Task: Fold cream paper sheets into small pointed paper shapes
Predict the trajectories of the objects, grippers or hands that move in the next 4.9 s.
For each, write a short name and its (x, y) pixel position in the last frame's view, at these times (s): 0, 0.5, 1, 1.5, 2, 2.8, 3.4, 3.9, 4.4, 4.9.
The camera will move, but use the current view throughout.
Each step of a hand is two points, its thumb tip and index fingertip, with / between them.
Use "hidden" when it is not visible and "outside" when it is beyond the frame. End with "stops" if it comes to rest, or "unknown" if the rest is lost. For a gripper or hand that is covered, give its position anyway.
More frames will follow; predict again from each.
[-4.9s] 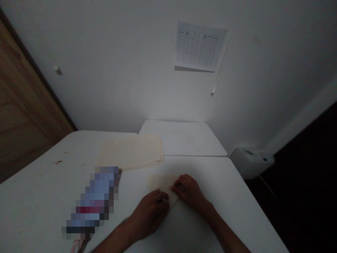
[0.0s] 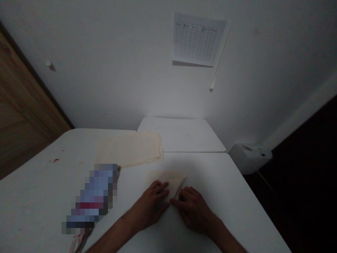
left hand: (167, 203)/(173, 197) (164, 205)/(172, 196) (165, 202)/(172, 197) (165, 203)/(172, 194) (168, 204)/(173, 194) (166, 204)/(172, 196) (167, 203)/(172, 196) (163, 203)/(171, 192) (165, 204)/(172, 192) (165, 195)/(172, 192)
right hand: (179, 208)/(170, 202) (180, 212)/(169, 207) (179, 212)/(171, 209) (180, 210)/(170, 202) (180, 212)/(169, 206) (184, 198)/(179, 191) (188, 188)/(185, 181) (177, 214)/(166, 204) (184, 194)/(180, 186) (186, 183)/(184, 181)

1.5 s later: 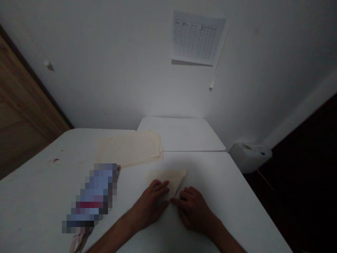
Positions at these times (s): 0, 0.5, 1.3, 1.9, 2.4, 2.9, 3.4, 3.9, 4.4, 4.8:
left hand: (165, 203)/(172, 193) (168, 203)/(173, 194) (166, 203)/(172, 196) (167, 202)/(172, 196) (163, 202)/(171, 192) (165, 204)/(172, 191) (165, 194)/(172, 192) (162, 189)/(166, 192) (156, 185)/(163, 175) (156, 185)/(164, 173)
right hand: (180, 210)/(170, 202) (180, 211)/(169, 205) (184, 197)/(179, 191) (188, 187)/(185, 180) (177, 213)/(166, 203) (184, 193)/(180, 185) (186, 182)/(184, 180) (174, 184)/(175, 186) (172, 186)/(169, 172) (172, 187)/(169, 169)

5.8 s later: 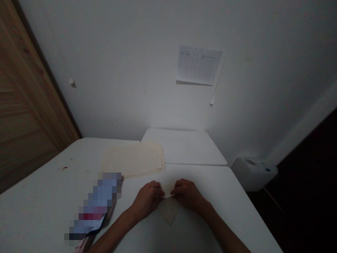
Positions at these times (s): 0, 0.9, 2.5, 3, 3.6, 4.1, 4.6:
left hand: (159, 198)/(163, 200) (159, 205)/(167, 201) unknown
right hand: (174, 195)/(171, 196) (173, 200)/(171, 197) (175, 202)/(167, 197) (175, 202)/(168, 196) (176, 201)/(168, 195) (182, 201)/(175, 194) (197, 201)/(187, 193)

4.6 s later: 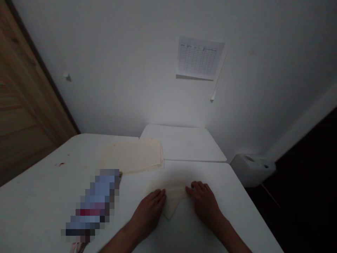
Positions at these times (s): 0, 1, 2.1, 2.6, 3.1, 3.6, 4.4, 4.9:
left hand: (155, 207)/(167, 197) (152, 211)/(163, 197) (151, 217)/(160, 198) (154, 224)/(158, 199) (153, 225)/(153, 200) (150, 210)/(151, 193) (154, 195)/(156, 183) (152, 191)/(153, 192)
right hand: (196, 197)/(186, 189) (176, 199)/(169, 193) (175, 200)/(168, 192) (183, 198)/(177, 190) (190, 195)/(185, 189) (192, 191)/(189, 184) (178, 196)/(176, 183) (179, 191)/(180, 188)

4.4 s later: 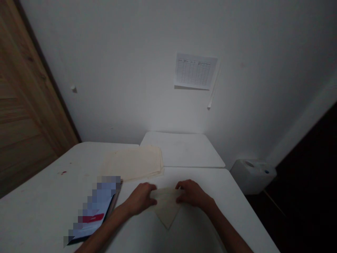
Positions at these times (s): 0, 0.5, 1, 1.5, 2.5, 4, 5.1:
folded cream paper sheet: (167, 204) (167, 208) (169, 184) (168, 204) (171, 201) (167, 201) (168, 202)
left hand: (155, 203)/(156, 190) (152, 198)/(154, 199) (148, 185)/(156, 184) (144, 216)/(154, 216) (160, 206)/(159, 212) (161, 203)/(160, 207) (161, 202)/(160, 207)
right hand: (178, 203)/(176, 190) (179, 198)/(180, 195) (186, 182)/(181, 183) (187, 208)/(183, 210) (184, 204)/(183, 205) (174, 218)/(168, 213) (175, 220)/(170, 213)

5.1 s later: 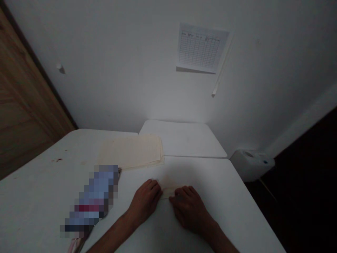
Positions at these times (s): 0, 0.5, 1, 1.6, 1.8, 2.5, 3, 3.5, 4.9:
folded cream paper sheet: (167, 190) (170, 191) (171, 190) (168, 190) (168, 190) (166, 192) (164, 192) (164, 193) (159, 193)
left hand: (160, 190)/(160, 195) (161, 190)/(160, 195) (161, 190)/(160, 195) (160, 190)/(161, 189) (158, 198)/(165, 192) (158, 213)/(166, 199) (145, 215)/(152, 200) (139, 216)/(143, 203) (155, 220)/(157, 196)
right hand: (175, 207)/(170, 201) (184, 204)/(179, 198) (194, 201)/(189, 195) (174, 203)/(170, 199) (175, 204)/(170, 199) (175, 204)/(170, 199) (175, 204)/(170, 199) (175, 204)/(169, 199) (165, 216)/(160, 196)

